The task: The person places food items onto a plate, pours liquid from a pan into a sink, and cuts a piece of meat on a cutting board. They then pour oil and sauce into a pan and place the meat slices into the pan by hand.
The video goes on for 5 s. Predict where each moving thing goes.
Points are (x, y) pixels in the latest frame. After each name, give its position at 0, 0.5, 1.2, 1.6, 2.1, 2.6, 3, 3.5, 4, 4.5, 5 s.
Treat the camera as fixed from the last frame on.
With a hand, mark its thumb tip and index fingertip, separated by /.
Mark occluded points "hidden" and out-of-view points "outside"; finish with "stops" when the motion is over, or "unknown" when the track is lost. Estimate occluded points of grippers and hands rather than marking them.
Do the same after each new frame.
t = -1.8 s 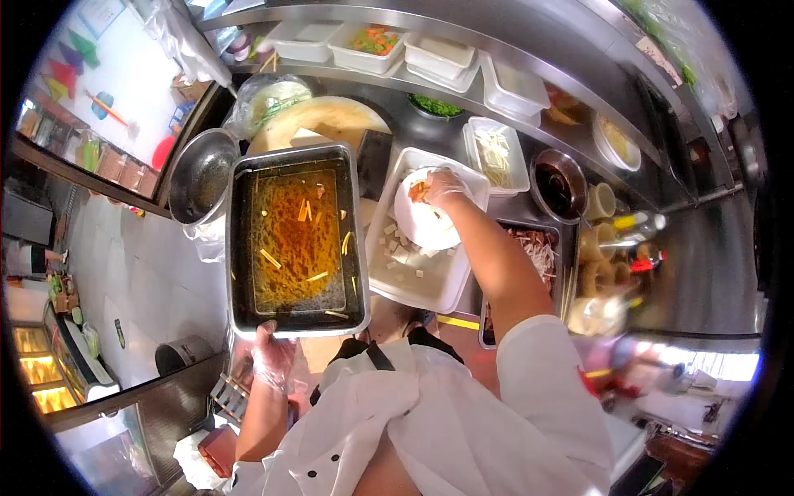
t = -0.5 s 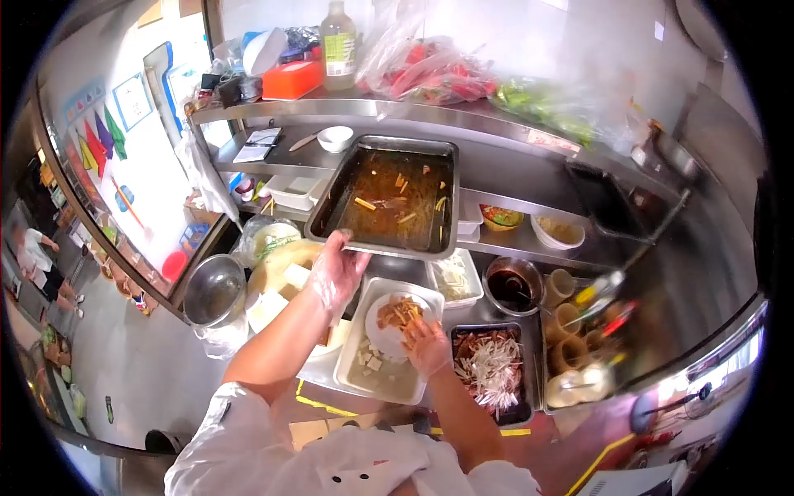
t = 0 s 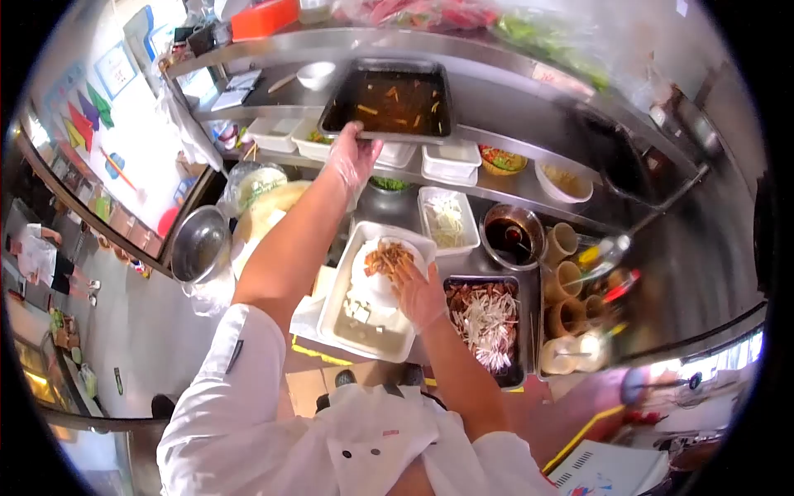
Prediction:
white plate of food: (387, 272) (387, 272) (388, 271) (385, 282) (392, 295) (404, 306) (450, 327) (483, 338) (472, 340) (467, 339) (474, 338)
handful of meat slices and white strips: hidden hidden hidden hidden (493, 356) (520, 348) (530, 328) (491, 320) (477, 319) (464, 322) (481, 319)
left hand: (360, 122)/(365, 128) (362, 209)/(368, 213) (372, 296)/(370, 290) (358, 306)/(355, 294) (359, 318)/(359, 305) (366, 322)/(367, 308) (413, 339)/(413, 328) (448, 351)/(448, 339) (434, 352)/(435, 338) stops
right hand: (432, 263)/(401, 257) (471, 263)/(440, 251) (505, 344)/(506, 342) (479, 371)/(515, 350) (482, 356)/(505, 344) (511, 354)/(523, 350) (520, 340)/(529, 323) (487, 335)/(493, 311) (481, 337)/(475, 306) (468, 339)/(465, 305) (488, 332)/(489, 301)

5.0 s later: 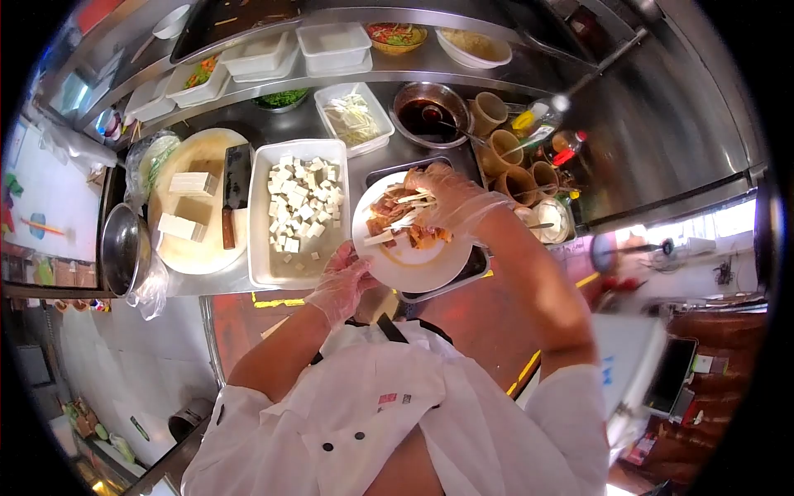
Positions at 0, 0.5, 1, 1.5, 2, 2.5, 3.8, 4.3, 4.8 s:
white plate of food: (412, 233) (427, 231) (425, 232) (423, 234) (431, 234) (428, 232) (426, 230) (427, 228) (416, 225)
handful of meat slices and white strips: (409, 210) (428, 209) (427, 211) (423, 211) (421, 215) (423, 211) (412, 211) (409, 210) (416, 202)
left hand: (370, 260)/(368, 240) (383, 257)/(383, 237) (379, 259)/(379, 238) (376, 261)/(374, 242) (387, 259)/(386, 238) (384, 255)/(383, 235) (381, 253)/(380, 235) (381, 253)/(380, 234) (368, 252)/(366, 232)
right hand: (422, 222)/(414, 186) (444, 224)/(432, 182) (451, 171)/(440, 157) (450, 193)/(440, 186) (417, 200)/(412, 183) (416, 208)/(414, 184) (408, 249)/(396, 201) (408, 242)/(392, 203) (458, 168)/(449, 150)

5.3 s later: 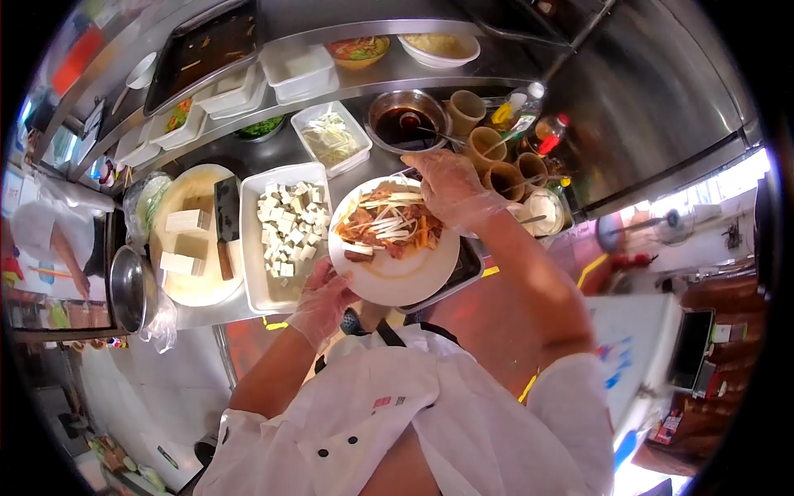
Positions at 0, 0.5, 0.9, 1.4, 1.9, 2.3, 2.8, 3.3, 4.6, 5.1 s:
white plate of food: (393, 241) (394, 242) (393, 244) (392, 245) (386, 242) (338, 239) (285, 225) (291, 215) stops
handful of meat slices and white strips: (391, 219) (391, 221) (389, 222) (389, 224) (380, 222) (328, 224) (276, 217) (283, 208) stops
left hand: (348, 274)/(345, 255) (349, 279)/(346, 255) (348, 279)/(345, 257) (347, 281)/(344, 260) (343, 278)/(340, 256) (308, 283)/(303, 268) (275, 260)/(269, 251) (286, 242)/(280, 238) (402, 252)/(388, 232) (359, 267)/(338, 251)
right hand: (428, 176)/(408, 156) (427, 179)/(409, 163) (428, 187)/(419, 177) (419, 194)/(414, 189) (424, 205)/(413, 195) (482, 193)/(467, 189) (441, 229)/(425, 229) (455, 241)/(441, 242) (392, 244)/(405, 230) (357, 276)/(366, 251)

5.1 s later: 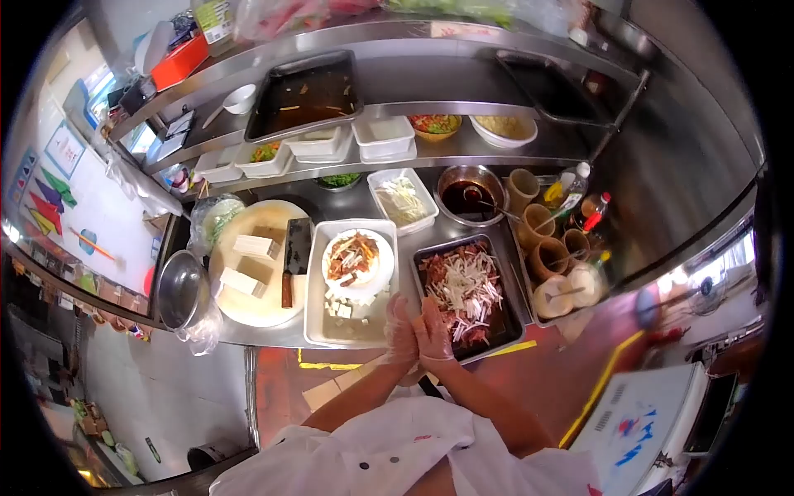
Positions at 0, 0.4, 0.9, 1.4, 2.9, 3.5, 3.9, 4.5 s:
sauce-stained clear plastic glove: hidden hidden hidden (269, 351) (229, 354) (214, 343) (203, 330) (192, 282)
left hand: (418, 315)/(403, 298) (395, 316)/(379, 298) (309, 313)/(312, 297) (256, 333)/(245, 322) (200, 323)/(197, 307) (194, 314)/(191, 303) (198, 328)/(190, 329) (193, 284)/(192, 290)
right hand: (416, 322)/(426, 302) (386, 329)/(399, 304) (319, 342)/(322, 315) (248, 364)/(232, 336) (220, 376)/(194, 345) (244, 398)/(215, 378) (354, 370)/(345, 359) (311, 339)/(313, 331)

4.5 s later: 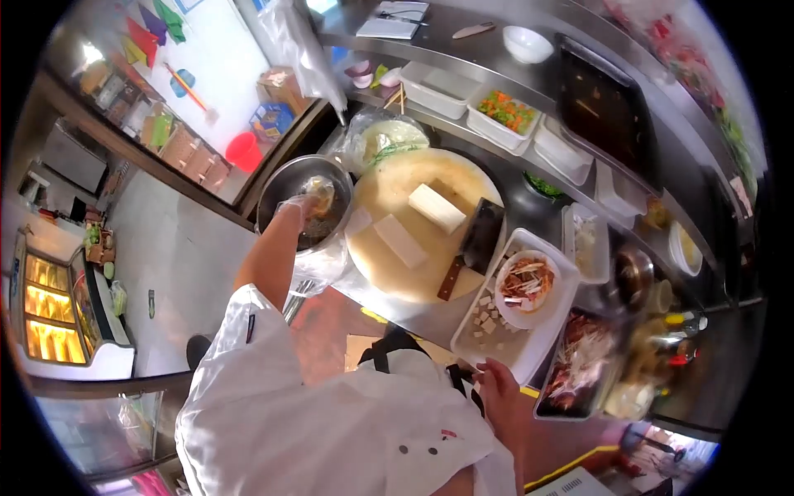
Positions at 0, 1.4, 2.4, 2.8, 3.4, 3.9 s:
metal tray of sliced meat and white strips: (578, 365) (578, 365) (580, 397) (670, 353) (690, 205) (692, 194)
round steel bowl: (304, 202) (355, 226) (481, 302) (489, 294) (599, 378) (601, 373)
sauce-stained clear plastic glove: (318, 196) (419, 234) (517, 308) (519, 297) (604, 368) hidden
left hand: (319, 200)/(313, 205) (307, 287)/(316, 285) (419, 342)/(419, 333) (424, 331)/(418, 327) (556, 410)/(551, 410) (572, 390)/(568, 392)
right hand: (487, 375)/(486, 363) (553, 424)/(541, 423) (561, 444)/(555, 448) (653, 427)/(646, 432) (706, 264)/(700, 265) (646, 394)/(640, 381)

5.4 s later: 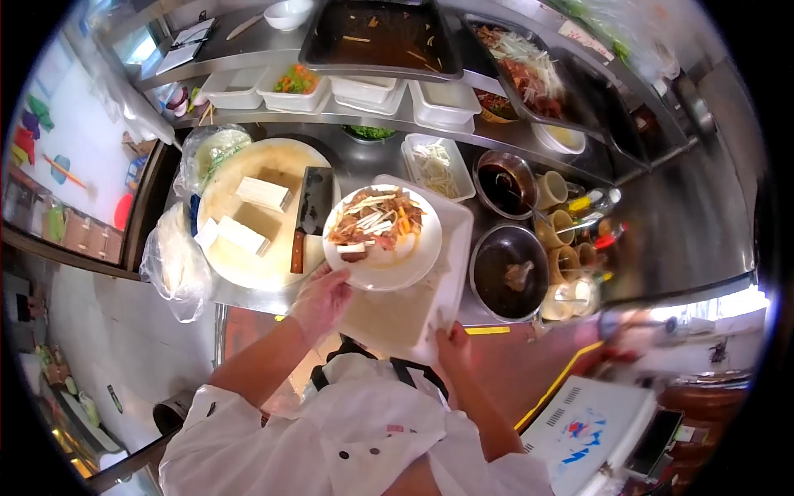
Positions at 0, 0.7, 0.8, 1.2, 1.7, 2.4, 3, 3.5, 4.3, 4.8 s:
white tub of tofu cubes: (407, 279) (522, 340) (527, 342) (472, 294) (187, 285) (167, 249) stops
white tofu block: (264, 193) (264, 193) (264, 193) (264, 193) (264, 193) (264, 193) (264, 193) (264, 193) (272, 193) (279, 140)
handful of meat slices and white strips: (376, 219) (380, 232) (388, 234) stops
left hand: (344, 269)/(343, 258) (365, 266)/(364, 260) (372, 267)/(370, 262) (358, 284)/(361, 286) (180, 368)/(191, 347) (174, 318)/(190, 329) (243, 234)/(248, 230) (244, 236)/(251, 228) (264, 193)/(272, 186) (270, 160)/(280, 142)
right hand: (439, 329)/(439, 325) (523, 411)/(532, 396) (527, 416)/(537, 398) (508, 370)/(510, 347) (237, 320)/(233, 310) (313, 306)/(319, 304) (346, 311)/(349, 309) (340, 264)/(342, 266) (331, 295)/(332, 297) (329, 288)/(330, 292)

